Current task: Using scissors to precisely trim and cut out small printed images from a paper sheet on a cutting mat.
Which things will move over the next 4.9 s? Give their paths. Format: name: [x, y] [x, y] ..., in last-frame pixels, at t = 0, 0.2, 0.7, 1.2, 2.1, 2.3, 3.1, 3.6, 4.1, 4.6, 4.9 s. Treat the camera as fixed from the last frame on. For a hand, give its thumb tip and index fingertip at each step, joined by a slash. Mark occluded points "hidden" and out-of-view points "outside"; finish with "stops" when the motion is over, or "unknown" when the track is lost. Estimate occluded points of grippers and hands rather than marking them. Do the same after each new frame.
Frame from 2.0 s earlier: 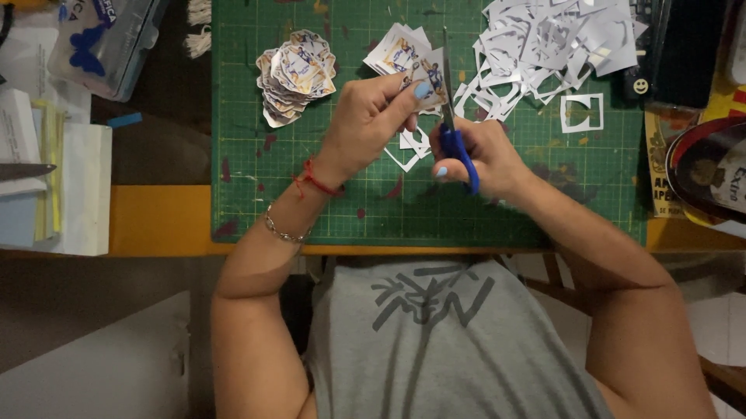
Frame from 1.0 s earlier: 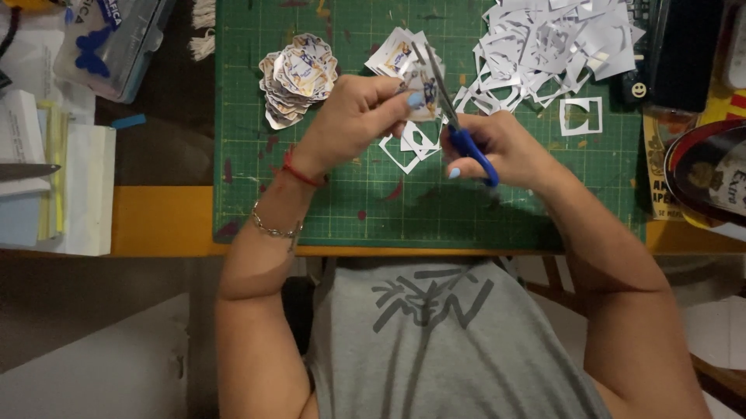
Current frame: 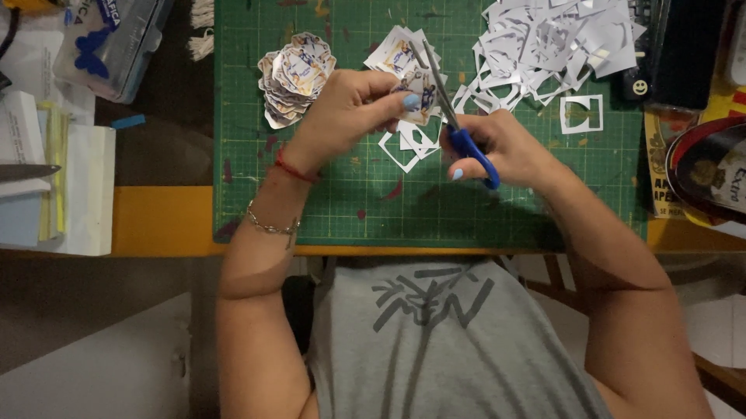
blue-handled scissors: [451, 119] [449, 120] [448, 121] [454, 120] [453, 117] [451, 117] [451, 119] [453, 120] [456, 121] [457, 118] [475, 115]
small printed cartoon sticker: [416, 95] [410, 97] [412, 99] [434, 100] [414, 97] [413, 94] [416, 97] [415, 101] [430, 106] [423, 108] [423, 107]
left hand: [414, 98]/[394, 127] [407, 89]/[399, 115] [409, 91]/[414, 102] [426, 100]/[428, 116] [412, 85]/[409, 104] [409, 81]/[409, 100] [415, 87]/[413, 99] [413, 89]/[413, 106] [427, 96]/[425, 109] [423, 97]/[422, 109] [419, 98]/[420, 106]
right hand: [451, 176]/[453, 165] [449, 178]/[453, 165] [450, 178]/[450, 167] [453, 173]/[436, 158] [453, 176]/[455, 164] [453, 176]/[454, 165] [451, 176]/[454, 166] [456, 179]/[460, 166] [456, 176]/[443, 165] [462, 179]/[463, 166] [477, 176]/[482, 164]

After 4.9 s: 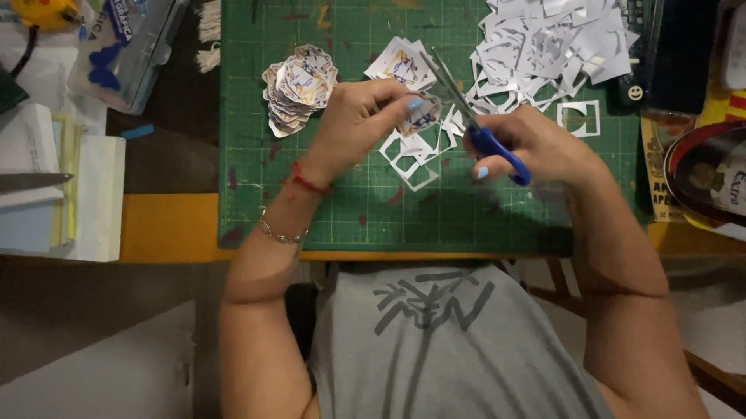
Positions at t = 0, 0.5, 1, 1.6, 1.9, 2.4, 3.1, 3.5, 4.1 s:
blue-handled scissors: [471, 119] [460, 115] [465, 103] [473, 99] [472, 101] [472, 102] [465, 101] [473, 102] [505, 85]
small printed cartoon sticker: [421, 112] [310, 54] [304, 73] stops
small printed cartoon sticker: [399, 65] [399, 65] [399, 65] [399, 65] [399, 65] [396, 75] [428, 134] [432, 142] [451, 129]
left hand: [416, 104]/[418, 112] [302, 47]/[300, 43] [274, 61]/[276, 50] [385, 80]/[412, 48] [384, 84]/[410, 50] [393, 76]/[398, 56] [433, 109]/[431, 102] [434, 111]/[437, 107] [437, 117]/[440, 132]
right hand: [475, 179]/[480, 167] [464, 164]/[470, 161] [459, 152]/[465, 149] [461, 147]/[465, 141] [459, 147]/[462, 142] [456, 146]/[462, 142] [447, 142]/[449, 136] [448, 140]/[456, 143] [466, 121]/[470, 120]

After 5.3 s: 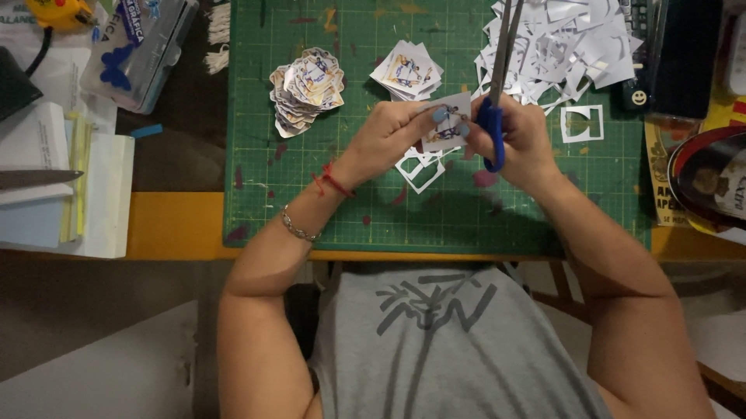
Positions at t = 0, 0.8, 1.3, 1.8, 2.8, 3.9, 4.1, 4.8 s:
blue-handled scissors: [493, 100] [492, 100] [444, 132] stops
small printed cartoon sticker: [445, 122] [442, 112] [404, 73] [426, 90] [425, 88] [424, 86] [421, 86] [416, 86]
left hand: [441, 110]/[437, 140] [431, 106]/[432, 131] [392, 76]/[394, 90] [421, 97]/[411, 119] [425, 103]/[423, 110] [426, 101]/[428, 113] [425, 100]/[431, 105] [420, 98]/[428, 108]
right hand: [462, 130]/[466, 128] [460, 131]/[465, 129] [441, 181]/[426, 169] [441, 174]/[432, 154] [437, 179]/[424, 171] [435, 179]/[428, 164] [435, 181]/[429, 165] [431, 181]/[443, 167]

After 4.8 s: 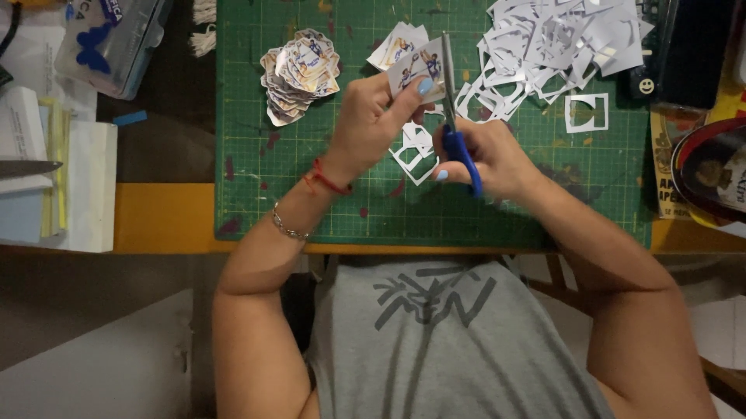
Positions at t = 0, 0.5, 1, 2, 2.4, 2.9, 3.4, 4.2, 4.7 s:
small printed cartoon sticker: [418, 72] [427, 85] [426, 84] [425, 94] [421, 96] [424, 100] [413, 104] [409, 95] [429, 101]
left hand: [422, 86]/[430, 96] [432, 99]/[431, 119] [431, 98]/[432, 116] [423, 90]/[400, 119] [421, 90]/[389, 119] [426, 99]/[407, 123] [419, 100]/[394, 127] [413, 82]/[413, 105] [428, 94]/[411, 121]
right hand: [432, 175]/[444, 159] [446, 174]/[439, 156] [438, 172]/[446, 159] [443, 174]/[441, 156] [443, 177]/[446, 161] [447, 175]/[443, 161] [456, 182]/[457, 169] [455, 184]/[458, 170] [453, 181]/[435, 164]

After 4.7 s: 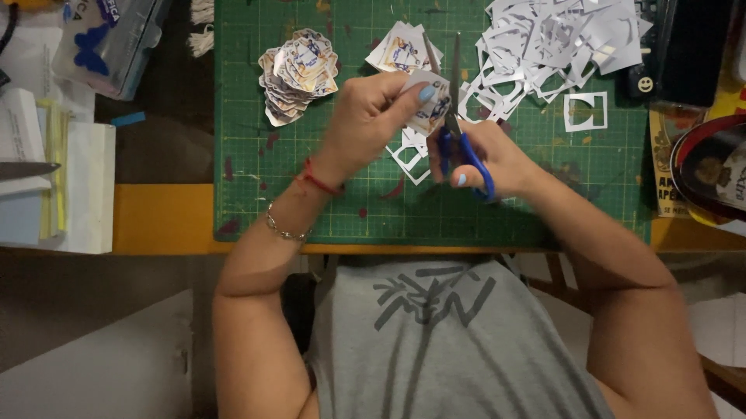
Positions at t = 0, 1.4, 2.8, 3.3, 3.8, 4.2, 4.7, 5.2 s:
small printed cartoon sticker: [427, 100] [418, 71] [426, 87] [414, 83] [406, 82] [425, 93] [435, 99] [430, 98]
left hand: [426, 93]/[409, 121] [413, 87]/[418, 88] [424, 97]/[416, 122] [409, 79]/[410, 105] [406, 74]/[408, 99] [421, 90]/[417, 117] [432, 96]/[423, 131] [427, 98]/[420, 125]
right hand: [452, 180]/[434, 164] [460, 173]/[455, 162] [455, 175]/[440, 159] [448, 179]/[448, 166] [447, 184]/[454, 170] [451, 181]/[439, 162] [444, 190]/[447, 161] [446, 186]/[446, 164]

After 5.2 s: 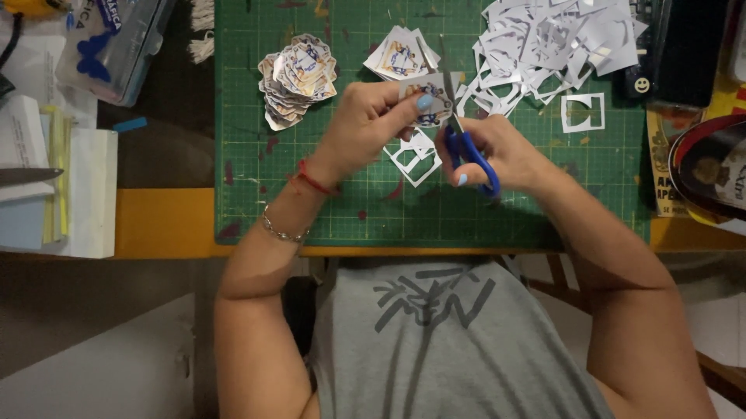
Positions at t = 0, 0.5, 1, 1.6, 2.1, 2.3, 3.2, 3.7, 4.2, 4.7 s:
small printed cartoon sticker: [428, 100] [416, 98] [411, 97] [422, 98] [420, 97] [422, 92] [424, 99] [423, 97] [419, 95] [408, 90]
left hand: [425, 100]/[418, 127] [414, 94]/[413, 113] [413, 87]/[415, 109] [419, 89]/[403, 120] [422, 100]/[420, 111] [425, 101]/[423, 122] [422, 94]/[397, 126] [422, 94]/[414, 122] [420, 94]/[424, 106] [411, 85]/[398, 113]

